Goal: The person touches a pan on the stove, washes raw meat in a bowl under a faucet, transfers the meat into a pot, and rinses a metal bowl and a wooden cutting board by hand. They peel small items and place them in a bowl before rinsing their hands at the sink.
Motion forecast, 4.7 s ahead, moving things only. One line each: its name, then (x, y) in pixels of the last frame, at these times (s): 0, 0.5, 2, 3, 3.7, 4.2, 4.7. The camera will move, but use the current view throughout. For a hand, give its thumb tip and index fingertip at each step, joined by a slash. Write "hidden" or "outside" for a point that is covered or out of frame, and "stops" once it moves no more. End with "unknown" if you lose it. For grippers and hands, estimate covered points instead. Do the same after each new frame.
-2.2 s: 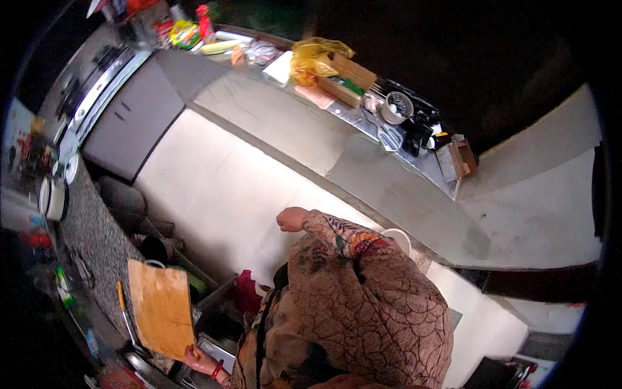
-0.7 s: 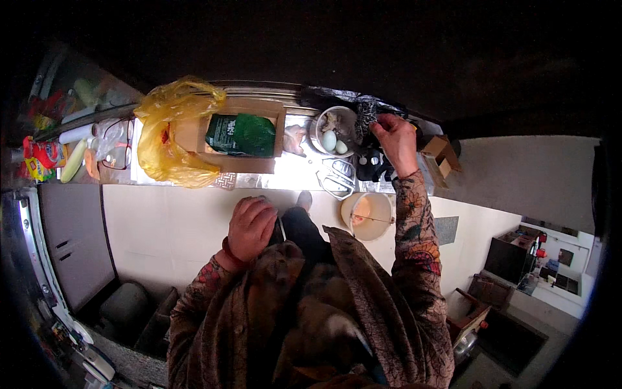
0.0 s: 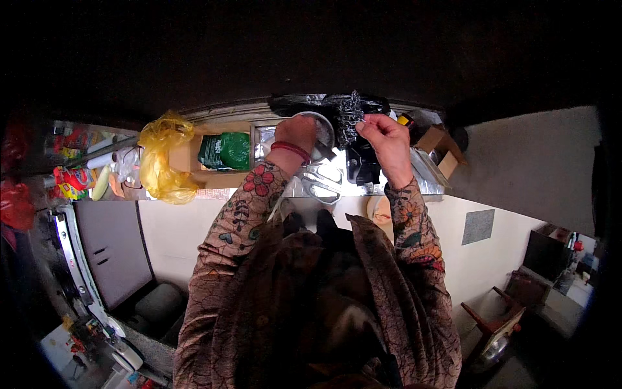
steel wool scrubber: (349, 117) (343, 115) (314, 127) stops
shriveled brown ginger piece: (303, 126) (293, 126) (356, 158) (380, 254) (392, 306) (391, 302) (380, 304)
left hand: (307, 128)/(306, 130) (289, 132)/(288, 121) (346, 167)/(344, 154) (377, 247)/(378, 242) (404, 300)/(396, 304) (391, 303)/(394, 299) (372, 324)/(382, 323)
right hand: (360, 126)/(362, 123) (353, 126)/(354, 122) (357, 171)/(360, 158) (374, 255)/(386, 249) (392, 310)/(399, 302) (390, 310)/(393, 303) (379, 310)/(381, 305)

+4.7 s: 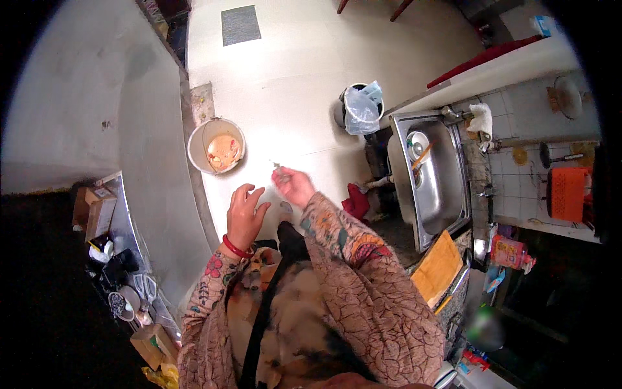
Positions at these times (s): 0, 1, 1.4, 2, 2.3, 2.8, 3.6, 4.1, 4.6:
steel wool scrubber: (117, 302) (117, 302) (117, 302) (120, 305) (95, 287) (139, 290) (148, 284) (148, 285) (148, 295)
left hand: (266, 206)/(261, 191) (211, 271)/(208, 267) (169, 318)/(165, 318) (161, 316)/(160, 315) (152, 317)/(150, 316) (127, 301)/(128, 298) (130, 291)/(132, 291) (119, 308)/(121, 311) (128, 326)/(122, 321)
right hand: (287, 165)/(279, 166) (275, 170)/(274, 173) (170, 249)/(172, 245) (114, 291)/(110, 289) (96, 273)/(95, 273) (138, 275)/(134, 274) (149, 269)/(145, 271) (147, 272)/(145, 272) (145, 281)/(143, 282)

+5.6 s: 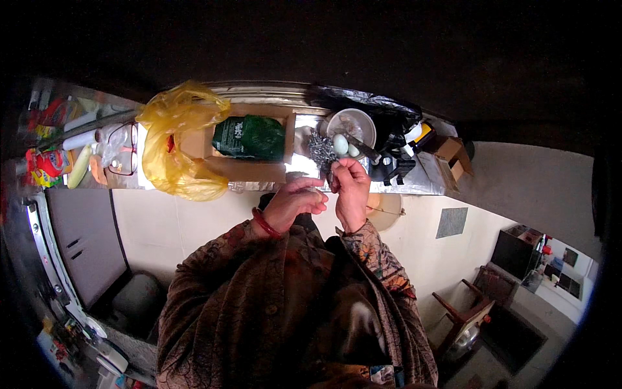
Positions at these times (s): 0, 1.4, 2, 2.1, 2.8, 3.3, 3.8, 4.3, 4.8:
steel wool scrubber: (322, 149) (307, 118) stops
small clear plastic bag: (353, 126) (353, 126) (353, 126) (353, 126) (353, 126) (353, 126) (331, 139) (352, 127) (363, 129)
pale blue egg: (340, 144) (340, 144) (340, 144) (340, 144) (343, 135) (345, 129) (344, 126) (343, 123) (342, 121)
left hand: (317, 196)/(322, 187) (336, 160)/(339, 169) stops
right hand: (337, 164)/(338, 165) (371, 170)/(371, 156) (383, 163)/(383, 152) (380, 154)/(378, 145) (347, 151)/(341, 140) (356, 136)/(348, 124) (344, 144)/(341, 140) (375, 112)/(374, 107) (396, 110)/(391, 111)

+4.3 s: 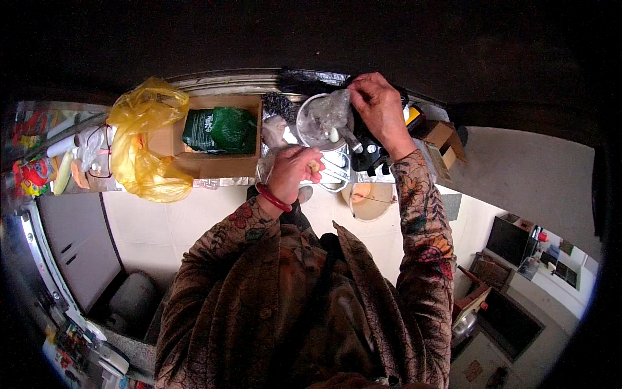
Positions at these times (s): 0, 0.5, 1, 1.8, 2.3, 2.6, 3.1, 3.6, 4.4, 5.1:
small tan ginger piece: (314, 166) (314, 167) (315, 168) (309, 189) (343, 211) (379, 252) hidden hidden (308, 359) (304, 363)
small clear plastic bag: (328, 113) (342, 115) (316, 131) (320, 133) (320, 133) (320, 133) hidden hidden hidden hidden
left hand: (314, 151)/(320, 157) (315, 154)/(321, 156) (315, 151)/(321, 160) (307, 183)/(317, 180) (337, 206)/(354, 199) (377, 250)/(386, 241) (386, 310)/(387, 308) (372, 332)/(371, 332) (308, 362)/(306, 361) (305, 364)/(304, 363)
right hand: (354, 95)/(353, 90) (378, 93)/(373, 94) (331, 146)/(318, 133) (354, 165)/(352, 155) (365, 219)/(366, 213) (379, 262)/(381, 257) (362, 328)/(363, 325) (321, 354)/(321, 352) (312, 380)/(307, 379) (305, 364)/(302, 363)

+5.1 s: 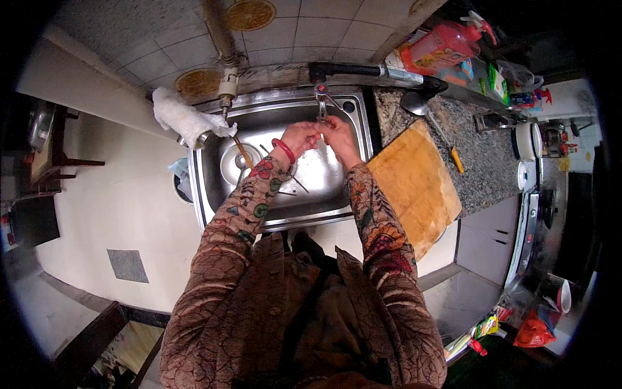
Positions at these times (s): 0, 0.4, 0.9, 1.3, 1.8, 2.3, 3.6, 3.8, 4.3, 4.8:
left hand: (317, 127)/(320, 129) (308, 124)/(310, 130) (312, 119)/(312, 128) (317, 123)/(318, 128) (318, 119)/(316, 124) (303, 116)/(306, 124) (318, 122)/(321, 124) (317, 119)/(319, 124) (317, 120)/(319, 124) (307, 117)/(312, 124)

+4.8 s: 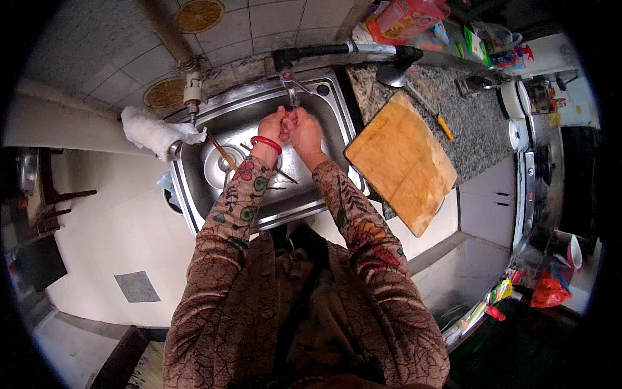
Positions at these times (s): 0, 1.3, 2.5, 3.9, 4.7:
wooden cutting board: (401, 161) (401, 161) (401, 161) (413, 167) (414, 162)
small tan ginger piece: hidden (299, 122) (289, 116) hidden (414, 184)
left hand: (282, 108)/(289, 114) (296, 112)/(300, 114) (290, 109)/(292, 108) (379, 189)/(378, 185) (412, 184)/(412, 180)
right hand: (289, 118)/(295, 118) (301, 109)/(298, 116) (299, 146)/(299, 142) (405, 219)/(404, 214) (465, 173)/(463, 169)

